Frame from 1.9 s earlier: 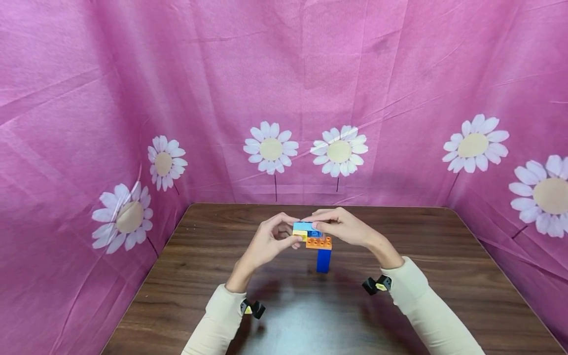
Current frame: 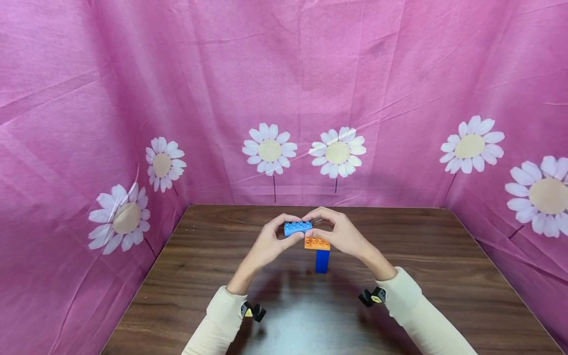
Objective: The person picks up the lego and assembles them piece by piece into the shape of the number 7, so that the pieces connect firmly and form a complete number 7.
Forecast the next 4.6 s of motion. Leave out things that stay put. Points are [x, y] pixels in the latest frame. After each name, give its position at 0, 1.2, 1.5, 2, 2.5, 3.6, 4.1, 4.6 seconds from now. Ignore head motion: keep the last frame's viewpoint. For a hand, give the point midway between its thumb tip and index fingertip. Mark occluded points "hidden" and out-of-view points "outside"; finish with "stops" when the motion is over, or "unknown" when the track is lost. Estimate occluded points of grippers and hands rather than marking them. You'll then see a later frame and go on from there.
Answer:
left hand: [308, 230] [308, 231] [314, 233] [320, 237] stops
right hand: [311, 228] [325, 245] stops

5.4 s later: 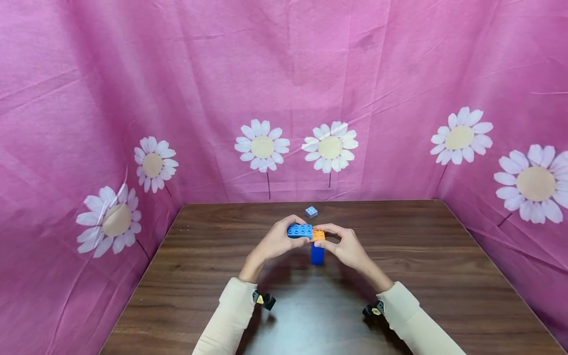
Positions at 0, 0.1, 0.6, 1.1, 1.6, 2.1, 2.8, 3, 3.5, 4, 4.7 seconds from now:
long blue lego brick: [300, 231] [300, 232] [291, 230] [288, 230] [287, 230] [287, 231] [288, 229] stops
small pale blue lego brick: [311, 211] [311, 211] [311, 211] [311, 211] [312, 214] [315, 220] [312, 216] [313, 215] [312, 216] [311, 224] [310, 225]
blue lego column with orange top: [318, 248] [318, 247] [309, 245] [306, 246] [306, 246] stops
right hand: [320, 237] [320, 237] [320, 231] [324, 211] [317, 214] [318, 223] [316, 218] [317, 217] [315, 221] [314, 230] [315, 230]

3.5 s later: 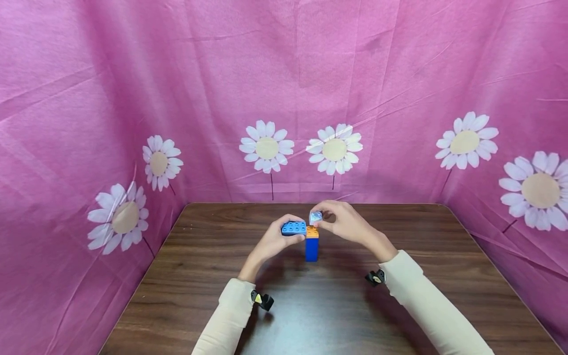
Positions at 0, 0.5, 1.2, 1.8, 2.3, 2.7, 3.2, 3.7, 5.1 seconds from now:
small pale blue lego brick: [316, 218] [314, 225] stops
left hand: [310, 231] [311, 231] [311, 230] [312, 230] [311, 230] [311, 230] [311, 230] [311, 229] [296, 227]
right hand: [318, 222] [317, 231] [318, 231] [319, 233] [317, 235] [317, 234] [316, 234] [315, 233] [320, 242]

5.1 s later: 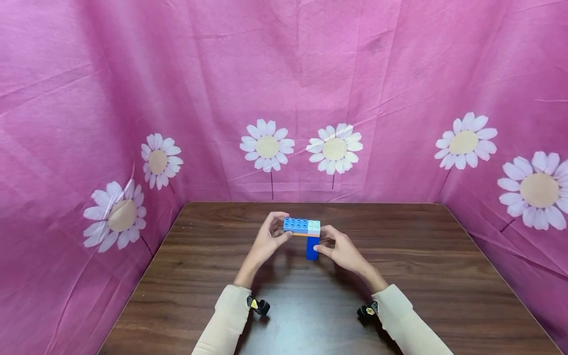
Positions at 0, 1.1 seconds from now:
long blue lego brick: [296, 226] [308, 217]
small pale blue lego brick: [314, 228] [323, 217]
blue lego column with orange top: [312, 246] [324, 242]
right hand: [321, 242] [334, 234]

